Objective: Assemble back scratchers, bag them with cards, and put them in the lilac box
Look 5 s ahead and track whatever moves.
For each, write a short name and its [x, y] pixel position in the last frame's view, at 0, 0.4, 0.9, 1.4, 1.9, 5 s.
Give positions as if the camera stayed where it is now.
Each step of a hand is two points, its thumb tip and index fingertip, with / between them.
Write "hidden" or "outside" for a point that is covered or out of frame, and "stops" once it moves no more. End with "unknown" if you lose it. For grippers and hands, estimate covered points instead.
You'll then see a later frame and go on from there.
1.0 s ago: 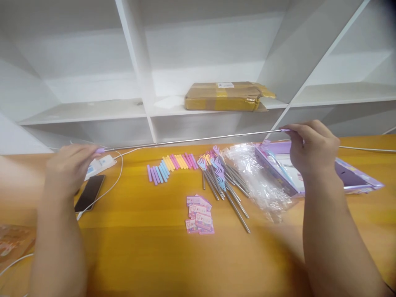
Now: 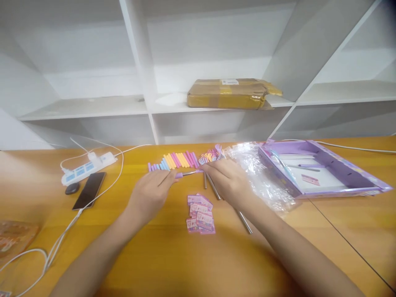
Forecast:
purple telescopic back scratcher: [187, 174] [184, 174] [185, 173] [184, 174] [181, 169] [216, 134]
left hand: [173, 180]/[176, 176] [171, 179]/[172, 175] [168, 178]/[174, 174] [168, 177]/[173, 173] [164, 170]/[168, 168] [110, 148]/[104, 145]
right hand: [213, 171]/[200, 169] [207, 172]/[197, 172] [207, 173]/[199, 173] [206, 175]/[199, 173] [212, 166]/[199, 166] [349, 124]/[329, 119]

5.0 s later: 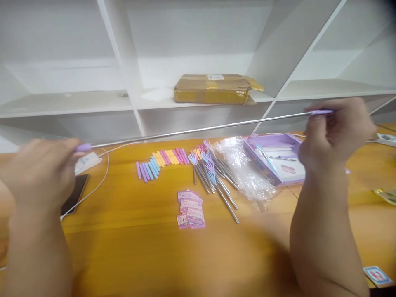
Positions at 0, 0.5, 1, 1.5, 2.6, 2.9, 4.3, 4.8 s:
purple telescopic back scratcher: [201, 130] [172, 170] [172, 172] [175, 176] [179, 144] [187, 134] [185, 124] [185, 125]
left hand: [86, 149]/[80, 145] [151, 173]/[157, 169] [151, 175]/[159, 168] [159, 181]/[163, 178] [93, 152]/[95, 153] [81, 143]/[78, 146] unknown
right hand: [319, 116]/[303, 112] [200, 171]/[187, 171] [201, 170]/[190, 171] [193, 173]/[189, 176] [271, 133]/[257, 134] [302, 120]/[290, 122] [338, 112]/[319, 111] [340, 112]/[321, 113]

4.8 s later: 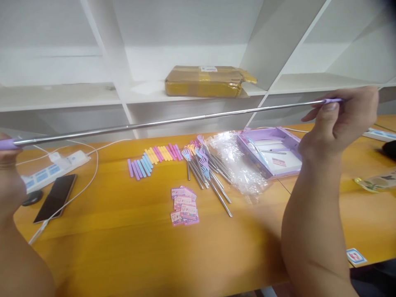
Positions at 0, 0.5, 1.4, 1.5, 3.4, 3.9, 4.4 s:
purple telescopic back scratcher: [176, 120] [170, 141] [161, 170] [160, 172] [203, 134] [206, 133] [196, 136]
right hand: [330, 104]/[311, 105] [236, 136]/[222, 138] [180, 170]/[177, 175] [178, 172]/[176, 177] unknown

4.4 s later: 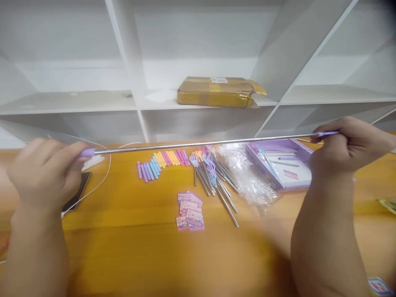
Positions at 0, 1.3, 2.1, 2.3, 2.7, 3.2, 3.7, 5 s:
purple telescopic back scratcher: [207, 143] [163, 168] [163, 166] [164, 166] [187, 186] [185, 196] [187, 170] [179, 177]
clear plastic bag: hidden hidden [253, 163] [258, 146] [198, 158] [183, 164] [180, 167] [140, 171]
left hand: [85, 153]/[89, 149] [157, 178]/[155, 179] [157, 178]/[157, 177] [161, 182]/[170, 177] [189, 207]/[193, 196] [189, 205]/[189, 208] [186, 198]/[187, 203] [142, 164]/[145, 165]
right hand: [319, 138]/[304, 135] [244, 166]/[248, 160] [248, 160]/[251, 163] [261, 147]/[260, 154] [192, 174]/[189, 170] [193, 169]/[190, 178] [189, 164]/[187, 172] [190, 183]/[181, 176]

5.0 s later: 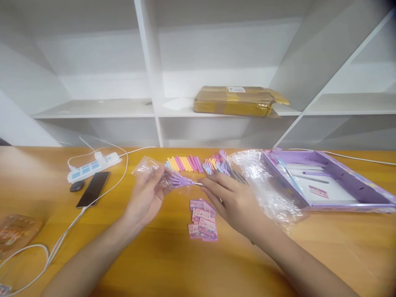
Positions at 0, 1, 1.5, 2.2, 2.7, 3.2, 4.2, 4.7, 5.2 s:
purple telescopic back scratcher: [197, 183] [182, 177] [180, 179] [183, 175] [181, 174] [173, 171] [174, 172] [183, 180] [183, 171]
clear plastic bag: [160, 174] [157, 169] [157, 169] [164, 164] [155, 158] [151, 158] [170, 168] [182, 179] [180, 166]
left hand: [163, 167]/[164, 169] [162, 166]/[164, 165] [172, 174]/[179, 174] [176, 177]/[184, 180] [183, 184]/[191, 186] [170, 168]/[173, 167] [190, 188]/[190, 184] [192, 190]/[192, 183] [199, 210]/[198, 192]
right hand: [208, 190]/[198, 182] [207, 184]/[212, 195] [201, 189]/[209, 203] [199, 187]/[192, 191] [194, 191]/[188, 181] [199, 192]/[196, 187] [198, 219]/[192, 199] [198, 209]/[199, 212] [192, 202]/[195, 200]

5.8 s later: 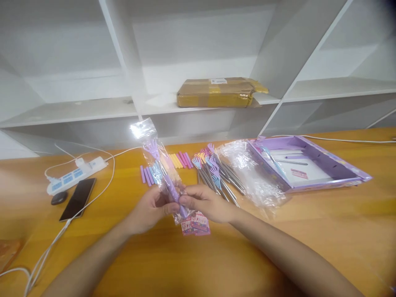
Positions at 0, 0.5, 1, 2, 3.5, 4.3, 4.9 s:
purple telescopic back scratcher: [167, 179] [172, 232] [167, 244] [167, 255] [185, 269] stops
clear plastic bag: [163, 173] [169, 225] [166, 239] [167, 251] [186, 260] stops
small pink printed card: hidden hidden hidden [199, 203] [193, 194] [188, 198] [186, 203]
left hand: [179, 205]/[182, 190] [179, 264]/[186, 249] [156, 194]/[152, 192] [159, 194]/[158, 205] [189, 219]/[187, 199] [172, 209]/[188, 198] [170, 206]/[187, 196]
right hand: [180, 200]/[185, 211] [182, 263]/[184, 251] [183, 275]/[187, 260] [199, 207]/[207, 211] [194, 194]/[197, 197] [194, 200]/[192, 197] [193, 203]/[189, 202]

